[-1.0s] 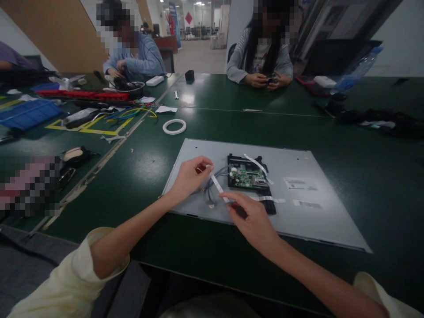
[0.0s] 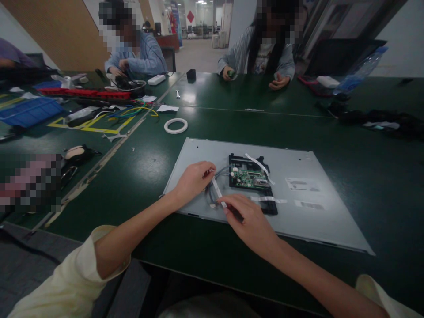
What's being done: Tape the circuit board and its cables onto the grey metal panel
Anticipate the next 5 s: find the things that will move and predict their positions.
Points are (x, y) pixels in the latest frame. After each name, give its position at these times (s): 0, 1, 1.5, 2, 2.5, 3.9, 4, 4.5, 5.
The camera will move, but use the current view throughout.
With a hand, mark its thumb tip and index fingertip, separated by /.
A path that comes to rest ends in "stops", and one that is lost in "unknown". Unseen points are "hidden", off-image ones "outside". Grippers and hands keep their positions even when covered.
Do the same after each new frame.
white tape strip: (217, 189) (216, 183) (215, 180) (215, 180) (213, 182) stops
left hand: (213, 173)/(216, 173) (210, 183)/(218, 162) (207, 180)/(216, 160) (206, 179)/(216, 161) (206, 179)/(215, 165) (210, 177)/(214, 164) (209, 177)/(214, 165) (210, 175)/(216, 163) (210, 173)/(213, 163)
right hand: (229, 210)/(217, 204) (228, 212)/(215, 202) (229, 211)/(216, 199) (232, 210)/(217, 196) (231, 212)/(215, 200) (224, 218)/(211, 199) (222, 221)/(210, 199) (219, 226)/(207, 201) unknown

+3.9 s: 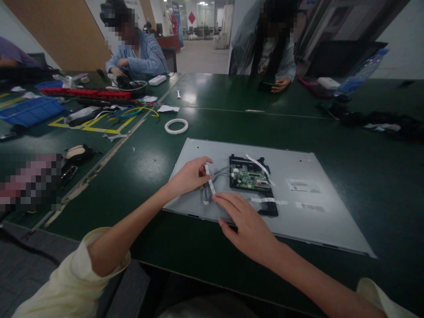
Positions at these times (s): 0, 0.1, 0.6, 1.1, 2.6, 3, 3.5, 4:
grey metal panel: (267, 189) (267, 189) (267, 189) (267, 189) (313, 182) (369, 193) (396, 184) (401, 181)
circuit board on black bracket with cables: (250, 178) (250, 178) (250, 178) (250, 178) (290, 162) (346, 173) (401, 186) (410, 191)
white tape strip: (211, 182) (211, 183) (210, 182) (211, 184) (253, 152) (307, 151) (344, 156) (360, 155)
white tape strip: (269, 201) (269, 201) (269, 201) (269, 201) (299, 188) (352, 201) (398, 211) hidden
left hand: (210, 177)/(214, 165) (209, 177)/(214, 166) (210, 175)/(216, 163) (210, 174)/(213, 164) (203, 163)/(204, 157) (207, 168)/(209, 162) (208, 170)/(211, 166) (206, 170)/(211, 166)
right hand: (224, 219)/(211, 199) (222, 222)/(210, 200) (219, 227)/(207, 202) unknown

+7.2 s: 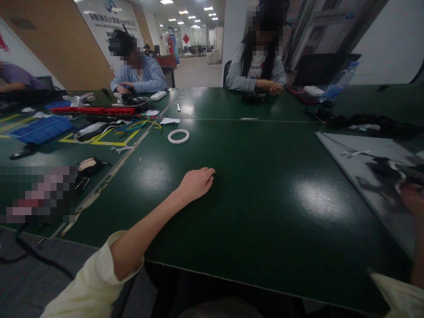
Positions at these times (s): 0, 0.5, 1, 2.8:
circuit board on black bracket with cables: hidden hidden (308, 150) (243, 182)
left hand: (213, 178)/(215, 175) (214, 179)/(217, 175) (214, 177)/(217, 172) (231, 205)/(241, 186)

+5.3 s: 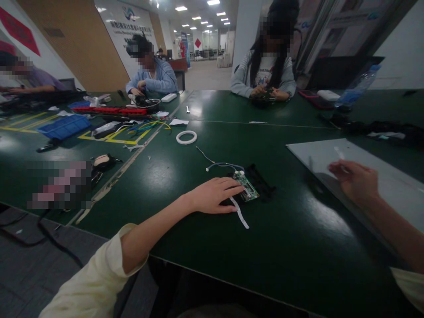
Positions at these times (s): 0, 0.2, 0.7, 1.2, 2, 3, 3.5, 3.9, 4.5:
white tape strip: (340, 155) (310, 157) (326, 150) (205, 197) (198, 210) (200, 209) (200, 208) (198, 209) (206, 208)
white tape strip: hidden (301, 166) (316, 167) (195, 198) (212, 207) (220, 213) (220, 209) stops
right hand: (333, 160)/(332, 168) (309, 168)/(306, 172) (319, 167)/(316, 171) (212, 217)/(213, 230) (210, 210)/(212, 222) (217, 206)/(225, 229) (225, 203)/(235, 216) (300, 152)/(311, 145) (295, 163)/(303, 158)

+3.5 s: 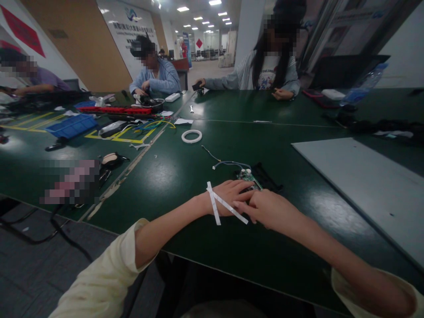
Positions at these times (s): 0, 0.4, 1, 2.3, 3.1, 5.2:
grey metal panel: (374, 185) (374, 185) (380, 190) (349, 197) (303, 205) (288, 197)
circuit board on black bracket with cables: (256, 179) (256, 179) (257, 183) (253, 181) (254, 174) (252, 169)
white tape strip: (214, 203) (213, 203) (214, 205) (209, 202) (205, 192) (197, 183)
white tape strip: (228, 207) (228, 206) (230, 206) (225, 202) (222, 194) (208, 174)
left hand: (245, 214)/(257, 193) (247, 210)/(258, 192) (250, 214)/(258, 194) (243, 206)/(248, 197) (240, 194)/(247, 186) (222, 169)/(218, 157)
right hand: (235, 200)/(243, 213) (308, 150)/(318, 144) (302, 161)/(309, 157) (264, 177)/(265, 163) (232, 233)/(226, 203) (327, 169)/(330, 162)

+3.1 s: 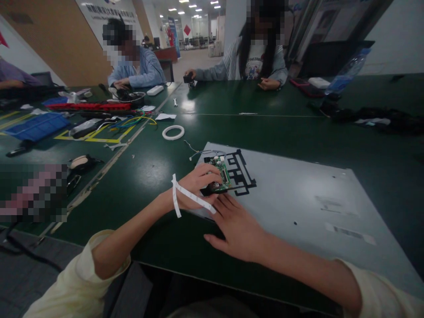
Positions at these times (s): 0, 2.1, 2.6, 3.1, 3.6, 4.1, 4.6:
grey metal panel: (278, 203) (266, 195) (265, 195) (263, 194) (259, 192) stops
circuit board on black bracket with cables: (225, 174) (221, 169) (221, 169) (221, 169) (221, 169) (221, 169) (216, 175)
white tape strip: (176, 196) (175, 184) (167, 178) (159, 171) (154, 170) (171, 180) (178, 188)
white tape strip: (195, 197) (188, 173) (181, 165) (173, 158) (167, 152) (182, 168) (191, 179)
left hand: (215, 195)/(222, 186) (202, 167)/(198, 154) (195, 159)/(194, 151) (188, 154)/(188, 147) (183, 151)/(184, 148) (197, 164)/(192, 151) (213, 179)/(209, 160)
right hand: (207, 237)/(203, 204) (307, 162)/(311, 153) (334, 157)/(327, 149) unknown

